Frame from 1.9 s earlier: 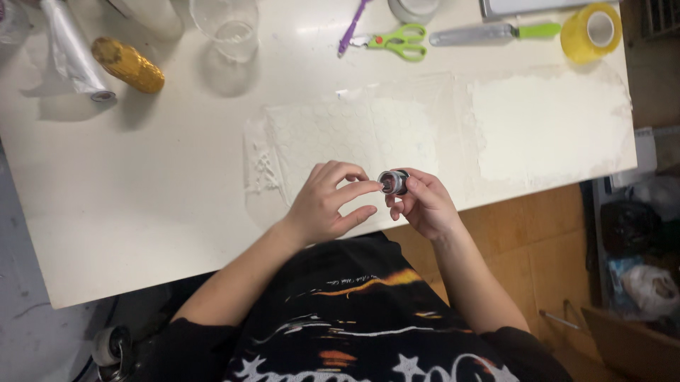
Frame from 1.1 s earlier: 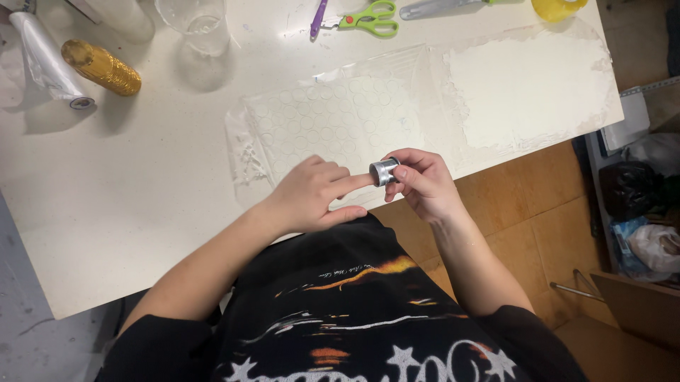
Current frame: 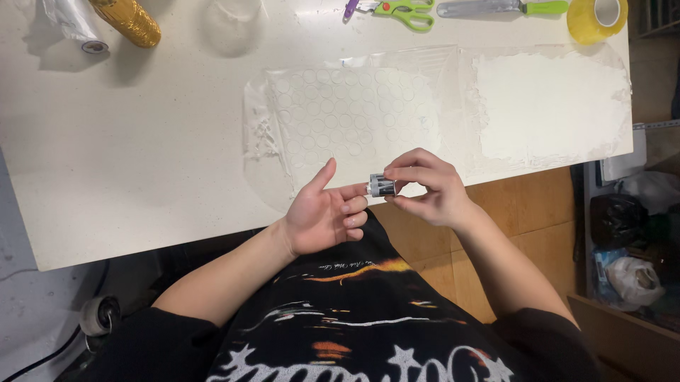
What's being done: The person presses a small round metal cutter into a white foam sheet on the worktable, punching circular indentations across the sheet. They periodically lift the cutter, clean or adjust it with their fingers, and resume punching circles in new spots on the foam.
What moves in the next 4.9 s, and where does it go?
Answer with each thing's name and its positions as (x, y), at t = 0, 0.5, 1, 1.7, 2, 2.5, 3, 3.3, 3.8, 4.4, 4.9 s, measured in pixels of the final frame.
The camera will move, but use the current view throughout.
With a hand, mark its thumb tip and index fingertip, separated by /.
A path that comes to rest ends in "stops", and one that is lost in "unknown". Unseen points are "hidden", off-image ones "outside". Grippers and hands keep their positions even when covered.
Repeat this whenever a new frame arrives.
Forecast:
small round metal cutter: (382, 185) (383, 191) (379, 184) (381, 153) (382, 151) (385, 157) (396, 157) (398, 151) (434, 173) (434, 172) (340, 168)
left hand: (331, 159)/(377, 190) (330, 156)/(371, 197) (334, 148)/(363, 183) (238, 28)/(237, 14) (242, 24)/(235, 26) (242, 24)/(234, 27) (247, 19)/(230, 11) (257, 87)/(298, 83) (349, 153)/(353, 150) (255, 171)/(253, 165) (256, 189)/(242, 168)
right hand: (390, 197)/(385, 175) (397, 202)/(390, 196) (400, 194)/(389, 196) (382, 165)/(385, 143) (384, 165)/(387, 142) (387, 169)/(391, 146) (396, 168)/(402, 148) (406, 159)/(403, 145) (449, 171)/(434, 171) (443, 175)/(440, 164) (339, 177)/(341, 155)

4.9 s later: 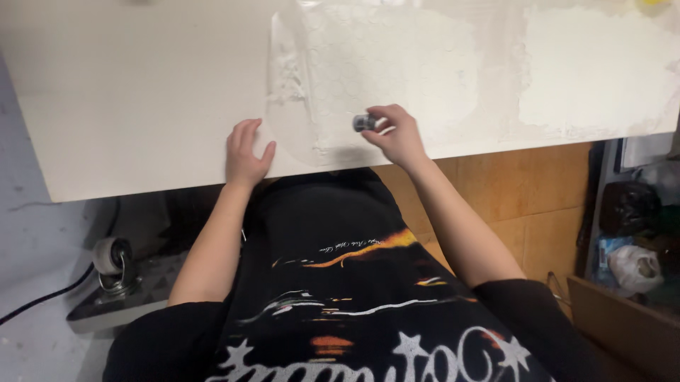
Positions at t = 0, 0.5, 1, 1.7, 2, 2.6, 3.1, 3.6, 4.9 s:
small round metal cutter: (364, 123) (339, 123) (336, 122) (333, 124) (333, 122) (353, 122) (348, 121) (347, 123) (366, 123)
left hand: (275, 139)/(261, 114) (300, 157)/(293, 123) (299, 156)/(292, 122) (295, 156)/(287, 125) stops
right hand: (363, 132)/(367, 109) (337, 133)/(335, 114) (331, 134)/(336, 120) (335, 134)/(335, 122) (332, 136)/(337, 122) (348, 133)/(351, 113) (342, 133)/(352, 120) (346, 134)/(351, 123) (359, 132)/(364, 116)

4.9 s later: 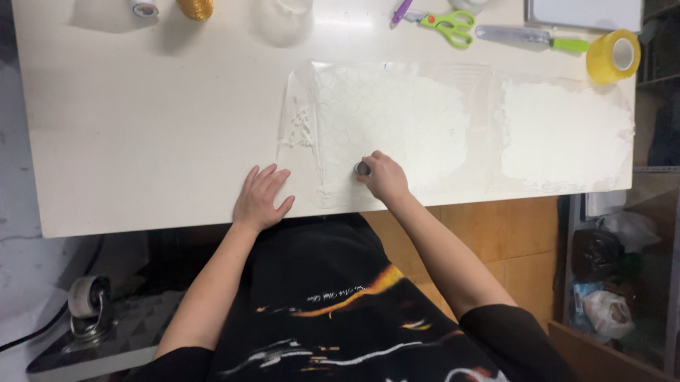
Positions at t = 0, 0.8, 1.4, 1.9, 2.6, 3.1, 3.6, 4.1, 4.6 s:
small round metal cutter: (363, 169) (359, 166) (370, 165) (378, 168) (372, 166) (369, 165) (398, 172) (388, 166) (385, 169)
right hand: (357, 176)/(362, 162) (357, 177)/(363, 165) (362, 173)/(369, 157) (373, 177)/(378, 158) (366, 174)/(377, 165) (367, 174)/(373, 164) (393, 177)/(398, 161) (383, 172)/(390, 157) (379, 177)/(386, 165)

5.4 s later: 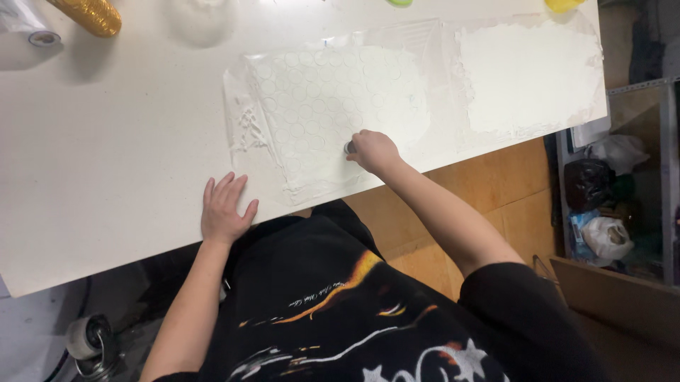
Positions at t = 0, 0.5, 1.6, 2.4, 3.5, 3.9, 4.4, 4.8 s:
small round metal cutter: (351, 147) (371, 151) (366, 148) (391, 147) (401, 146) (405, 148) (401, 147) (399, 144)
right hand: (346, 159)/(358, 148) (367, 161)/(372, 144) (357, 156)/(373, 145) (387, 156)/(396, 141) (397, 155)/(404, 137) (400, 157)/(408, 139) (394, 155)/(401, 139) (393, 153)/(402, 142)

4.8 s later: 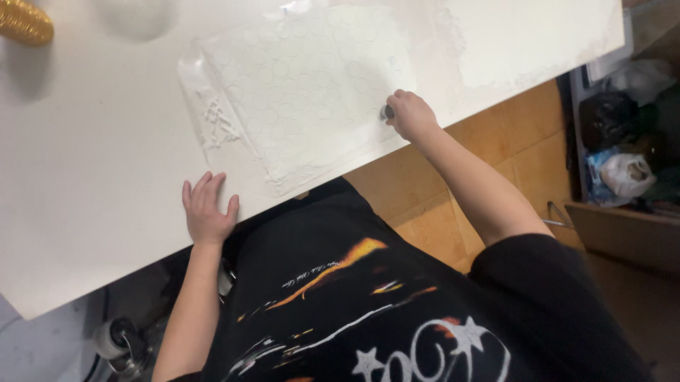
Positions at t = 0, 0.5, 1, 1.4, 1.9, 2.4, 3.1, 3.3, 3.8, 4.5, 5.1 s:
small round metal cutter: (388, 111) (409, 131) (417, 113) (394, 108) (303, 159) (299, 160) (295, 159) (318, 147) (310, 151) (305, 150) (329, 143)
left hand: (237, 195)/(223, 174) (233, 193)/(220, 170) (232, 193)/(218, 171) (239, 192)/(225, 172) (250, 185)/(234, 165) (254, 184)/(237, 164) (250, 182)/(235, 163) stops
right hand: (383, 122)/(391, 109) (398, 135)/(412, 127) (418, 116)/(421, 104) (394, 116)/(399, 95) (305, 169)/(300, 148) (301, 169)/(299, 156) (299, 169)/(294, 154) (315, 160)/(316, 137) (310, 162)/(307, 143) (305, 161)/(310, 146) (328, 154)/(329, 136)

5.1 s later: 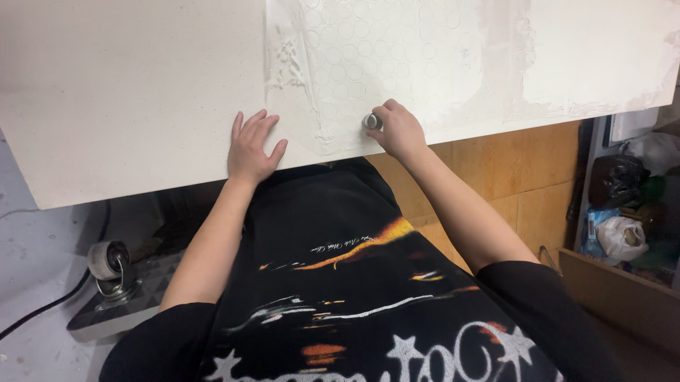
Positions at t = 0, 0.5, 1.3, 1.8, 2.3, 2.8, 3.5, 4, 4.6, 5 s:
small round metal cutter: (373, 122) (368, 122) (367, 120) (396, 128) (388, 133) (392, 100) (374, 90) (397, 97) (392, 130) (387, 122)
left hand: (286, 139)/(277, 116) (286, 141)/(276, 118) (287, 137)/(277, 113) (283, 138)/(274, 111) (268, 115)/(251, 89) (270, 109)/(244, 87) (271, 124)/(245, 103) (268, 93)/(243, 71) (292, 128)/(280, 97) (290, 127)/(278, 102)
right hand: (369, 133)/(375, 115) (364, 134)/(379, 123) (363, 134)/(373, 118) (387, 130)/(397, 124) (385, 136)/(390, 120) (395, 103)/(396, 97) (377, 88)/(378, 85) (401, 101)/(403, 89) (389, 143)/(395, 123) (385, 133)/(390, 114)

